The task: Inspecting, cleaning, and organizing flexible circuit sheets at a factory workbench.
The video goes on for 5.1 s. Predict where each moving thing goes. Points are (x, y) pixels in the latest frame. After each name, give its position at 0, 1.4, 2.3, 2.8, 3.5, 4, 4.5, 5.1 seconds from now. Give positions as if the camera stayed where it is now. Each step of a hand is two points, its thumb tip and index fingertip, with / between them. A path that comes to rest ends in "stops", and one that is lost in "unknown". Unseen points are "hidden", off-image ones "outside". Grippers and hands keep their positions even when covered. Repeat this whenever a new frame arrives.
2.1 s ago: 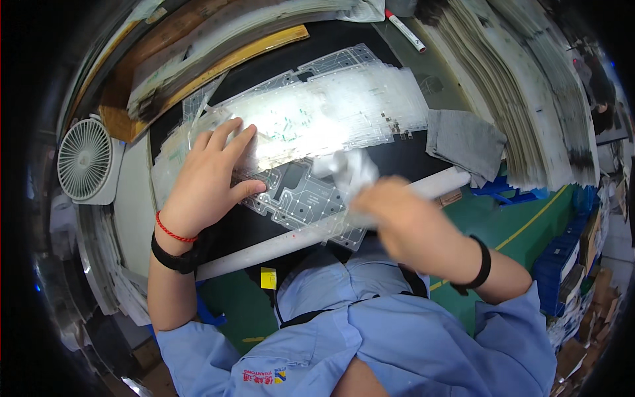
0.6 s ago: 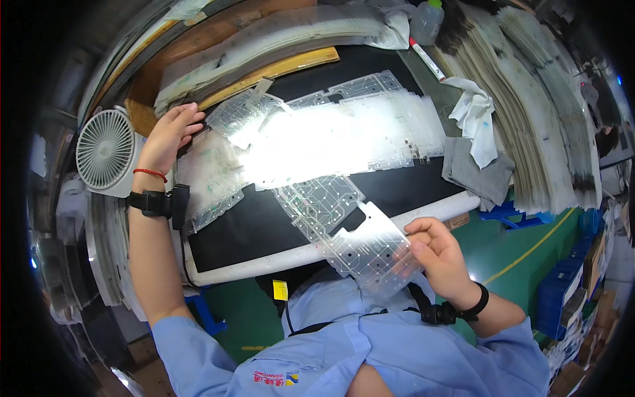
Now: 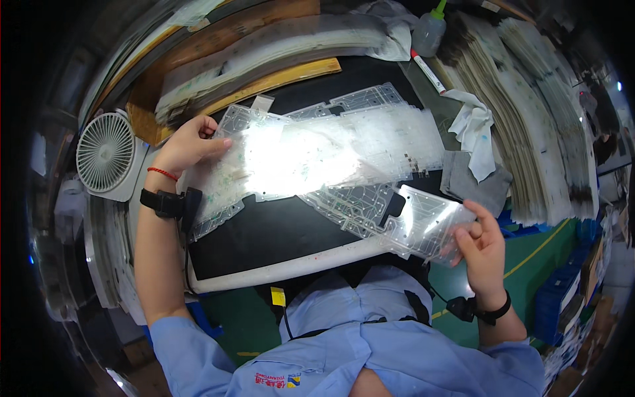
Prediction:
clear flexible circuit sheet: (332, 191) (283, 96) (270, 93) (247, 60) outside hidden hidden hidden
thin stack of circuit sheets: (317, 154) (317, 154) (317, 154) (317, 154) (317, 154) (265, 161) (259, 164) (268, 161)
left hand: (227, 141)/(218, 133) (142, 149)/(143, 147) (144, 154)/(142, 145) (113, 146)/(116, 125) (82, 84)/(83, 78) (208, 235)/(185, 168) (209, 234)/(191, 183) (201, 226)/(186, 187)
right hand: (459, 232)/(462, 204) (412, 70)/(406, 62) (425, 75)/(409, 67) (442, 51)/(433, 40) outside (415, 176)/(392, 100) (411, 173)/(384, 97) (405, 179)/(388, 107)

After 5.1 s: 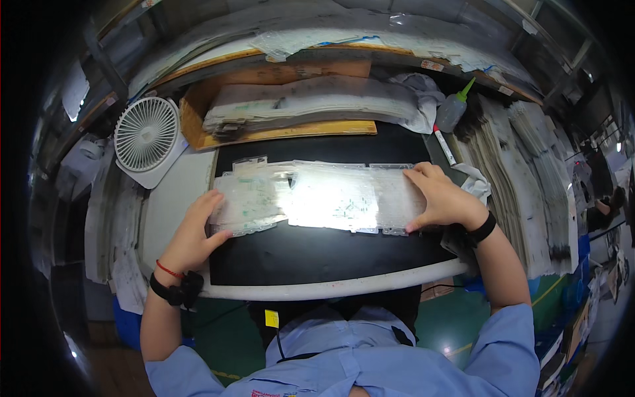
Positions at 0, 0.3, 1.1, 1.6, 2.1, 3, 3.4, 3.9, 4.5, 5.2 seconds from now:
left hand: (225, 237)/(221, 198) (222, 226)/(215, 193) (231, 236)/(221, 172) (233, 228)/(231, 169) (233, 217)/(215, 156) (214, 208)/(206, 173) (216, 206)/(216, 192) (216, 197)/(210, 191) (209, 201)/(200, 170) (214, 189)/(213, 172)
right hand: (412, 233)/(408, 172) (410, 232)/(411, 185) (411, 228)/(396, 160) (419, 232)/(407, 166) (419, 183)/(418, 176) (434, 201)/(433, 176) (437, 209)/(440, 202) (418, 198)/(410, 166) (435, 191)/(425, 169) (434, 192)/(433, 163)

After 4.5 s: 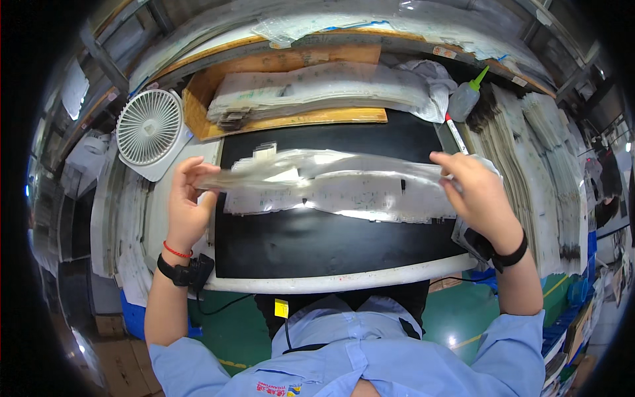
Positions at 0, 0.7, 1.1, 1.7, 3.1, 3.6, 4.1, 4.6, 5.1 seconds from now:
thin stack of circuit sheets: (332, 181) (336, 180) (337, 173) (340, 186) (324, 178) (322, 179) (323, 169) (326, 208) (325, 235)
left hand: (214, 192)/(204, 160) (219, 179)/(218, 161) (228, 180)/(223, 157) (237, 181)/(227, 161) (205, 191)/(197, 168) (205, 192)/(197, 169) (211, 197)/(207, 184) (201, 210)/(196, 193) (237, 231)/(233, 201)
right hand: (448, 184)/(439, 160) (447, 184)/(447, 154) (453, 183)/(458, 162) (441, 184)/(458, 150) (436, 191)/(437, 181) (444, 188)/(443, 170) (442, 196)/(440, 178) (456, 220)/(452, 197) (421, 222)/(421, 199)

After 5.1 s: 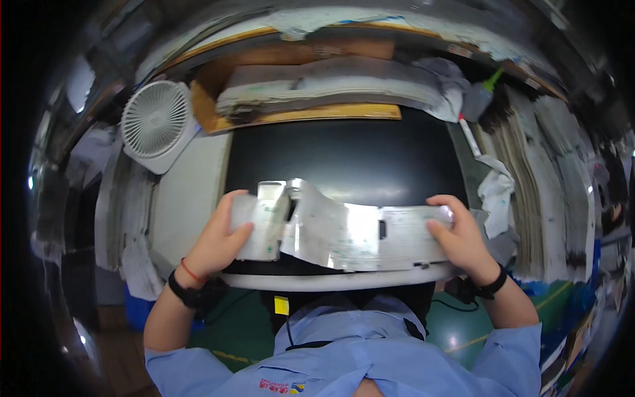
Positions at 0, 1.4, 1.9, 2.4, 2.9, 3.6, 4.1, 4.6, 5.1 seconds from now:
thin stack of circuit sheets: (339, 233) (320, 210) (320, 210) (320, 210) (320, 210) (320, 210) (320, 210) hidden hidden
thick stack of circuit sheets: (134, 216) (135, 227) (132, 235) (127, 240) (89, 227) hidden hidden (358, 208) (350, 213)
gray folded cloth: hidden (181, 267) (181, 267) (202, 251) (172, 255) (183, 257) (183, 257) hidden hidden
left hand: (250, 225)/(246, 195) (140, 275)/(144, 263) (141, 276)/(143, 262) (137, 274)/(140, 261) (89, 223)/(91, 212) unknown
right hand: (436, 224)/(437, 201) (449, 219)/(449, 182) (201, 324)/(185, 294) (195, 238)/(191, 234) (194, 271)/(184, 243) (221, 318)/(216, 319) (455, 166)/(375, 160) (481, 201)/(469, 169) (458, 194)/(459, 150)

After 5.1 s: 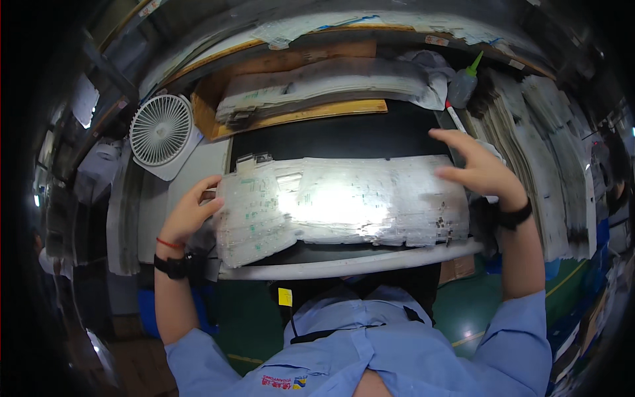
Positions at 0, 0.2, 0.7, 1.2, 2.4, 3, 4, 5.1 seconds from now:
white wiping cloth: (492, 154) (492, 154) (492, 154) (492, 154) (492, 154) (485, 172) (261, 209) (427, 115)
thick stack of circuit sheets: (339, 203) (309, 211) stops
clear flexible circuit sheet: hidden (330, 183) (333, 139) (330, 143) (341, 167) (335, 163) (305, 167) (304, 168)
left hand: (218, 198)/(219, 178) (224, 188)/(225, 176) (222, 135)/(221, 143) (225, 134)/(227, 143) (228, 156)/(230, 154) (224, 181)/(231, 160) (242, 191)/(250, 170) (240, 180)/(247, 159)
right hand: (440, 174)/(437, 132) (430, 179)/(427, 156) (436, 125)/(432, 113) (442, 120)/(437, 117) (486, 92)/(479, 87) (487, 201)/(495, 187) (277, 223)/(270, 214) (458, 83)/(433, 68)

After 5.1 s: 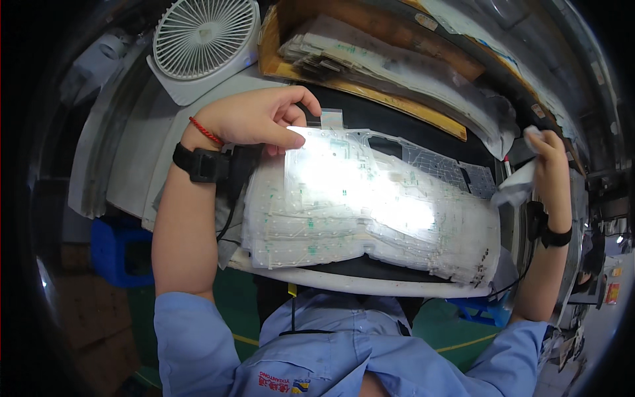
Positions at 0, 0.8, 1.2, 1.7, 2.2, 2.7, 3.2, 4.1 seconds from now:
clear flexible circuit sheet: (392, 169) (398, 157) (398, 159) (358, 138) (344, 123) (343, 125) (342, 124) (342, 119)
left hand: (303, 148)/(314, 121) (297, 103)/(302, 89) (298, 98)/(302, 100) (312, 90)/(317, 88) (318, 90)/(315, 92) (319, 94)/(317, 97) (317, 92)/(316, 94) (323, 105)/(327, 89)
right hand: (540, 158)/(530, 134) (478, 210)/(487, 167) (502, 207)/(507, 164) (417, 207)/(409, 143) (392, 114)/(382, 87) (381, 122)/(376, 95) (367, 147)/(372, 111) (365, 134)/(373, 107)

